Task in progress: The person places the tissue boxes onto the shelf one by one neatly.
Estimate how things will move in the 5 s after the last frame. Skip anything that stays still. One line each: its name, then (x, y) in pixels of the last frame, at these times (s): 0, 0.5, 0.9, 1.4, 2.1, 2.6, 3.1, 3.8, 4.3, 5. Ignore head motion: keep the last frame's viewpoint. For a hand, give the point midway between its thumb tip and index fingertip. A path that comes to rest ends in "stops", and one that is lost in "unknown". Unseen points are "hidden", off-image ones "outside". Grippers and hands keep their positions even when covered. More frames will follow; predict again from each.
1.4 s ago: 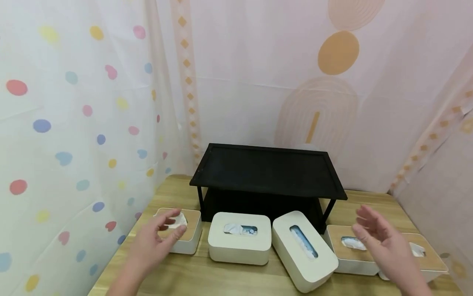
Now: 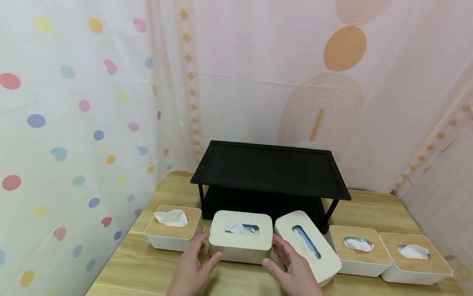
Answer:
cream tissue box: (241, 236) (241, 235) (241, 236) (241, 236) (240, 236) (240, 235) (239, 235) (240, 234) (236, 230) (236, 225)
left hand: (206, 239) (206, 239) (207, 240) (207, 240) (204, 236) (203, 235) (203, 234) (206, 236) (203, 232) (204, 227)
right hand: (257, 244) (257, 245) (256, 245) (255, 243) (260, 234) (260, 235) (258, 236) (258, 234) (255, 230) (253, 224)

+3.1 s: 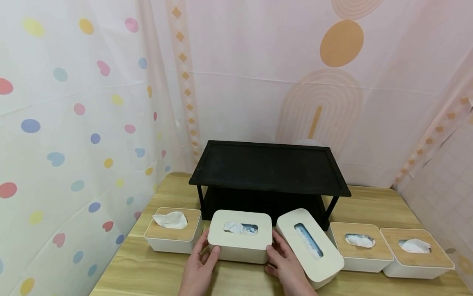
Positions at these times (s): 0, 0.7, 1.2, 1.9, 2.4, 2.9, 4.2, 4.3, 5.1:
cream tissue box: (240, 235) (241, 234) (237, 230) (237, 225) (234, 224) (233, 221) (231, 219) stops
right hand: (259, 235) (259, 234) (256, 229) (254, 224) (250, 224) (247, 228) (243, 244) stops

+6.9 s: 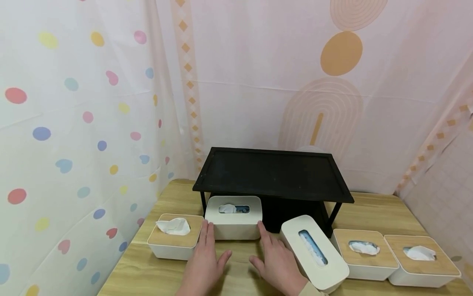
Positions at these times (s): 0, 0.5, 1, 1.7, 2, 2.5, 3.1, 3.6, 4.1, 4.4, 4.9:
cream tissue box: (234, 217) (233, 215) (232, 212) (232, 210) stops
left hand: (211, 235) (212, 233) (222, 230) (229, 223) (229, 221) (218, 217) (220, 218) (223, 222) (237, 231) (244, 233) (243, 236)
right hand: (244, 238) (243, 235) (241, 232) (240, 226) (238, 222) (237, 221) (239, 222) (242, 225) (269, 228) (281, 235) (284, 236)

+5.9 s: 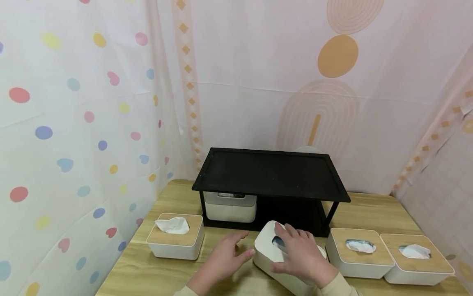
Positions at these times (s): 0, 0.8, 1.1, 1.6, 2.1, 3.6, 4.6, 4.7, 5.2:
cream tissue box: (289, 257) (279, 254) (282, 254) (280, 254) (280, 254) (285, 235) (286, 230) stops
left hand: (242, 241) (239, 247) (238, 248) (236, 249) (237, 251) (246, 231) (251, 240) (251, 244) (252, 253)
right hand: (261, 245) (259, 248) (274, 245) (288, 247) (295, 248) (297, 235) (299, 247) (299, 251) (296, 256)

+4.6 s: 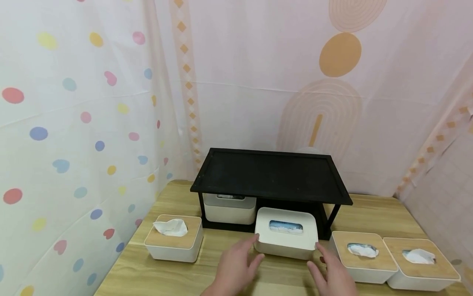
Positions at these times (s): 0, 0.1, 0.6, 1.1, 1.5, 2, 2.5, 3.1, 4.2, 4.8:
cream tissue box: (286, 233) (286, 233) (285, 232) (285, 230) (284, 229) (284, 228) (284, 229) (284, 225) (285, 221) (285, 220)
left hand: (250, 243) (250, 247) (251, 256) (251, 256) (251, 255) (250, 255) (249, 255) (251, 248) (252, 241) (252, 239)
right hand: (299, 250) (299, 254) (296, 259) (295, 261) (294, 260) (294, 260) (294, 260) (292, 255) (292, 244) (292, 243)

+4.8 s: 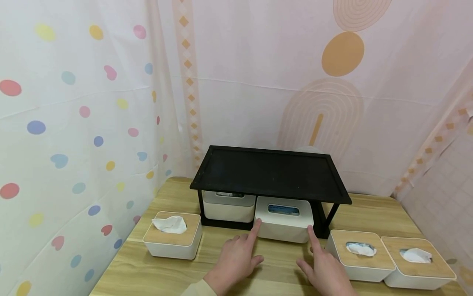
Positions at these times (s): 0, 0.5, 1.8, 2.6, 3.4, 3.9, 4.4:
left hand: (251, 237) (251, 235) (252, 233) (254, 231) (254, 228) (255, 223) (253, 220)
right hand: (291, 241) (291, 240) (292, 235) (292, 231) (292, 229) (290, 226) (288, 223)

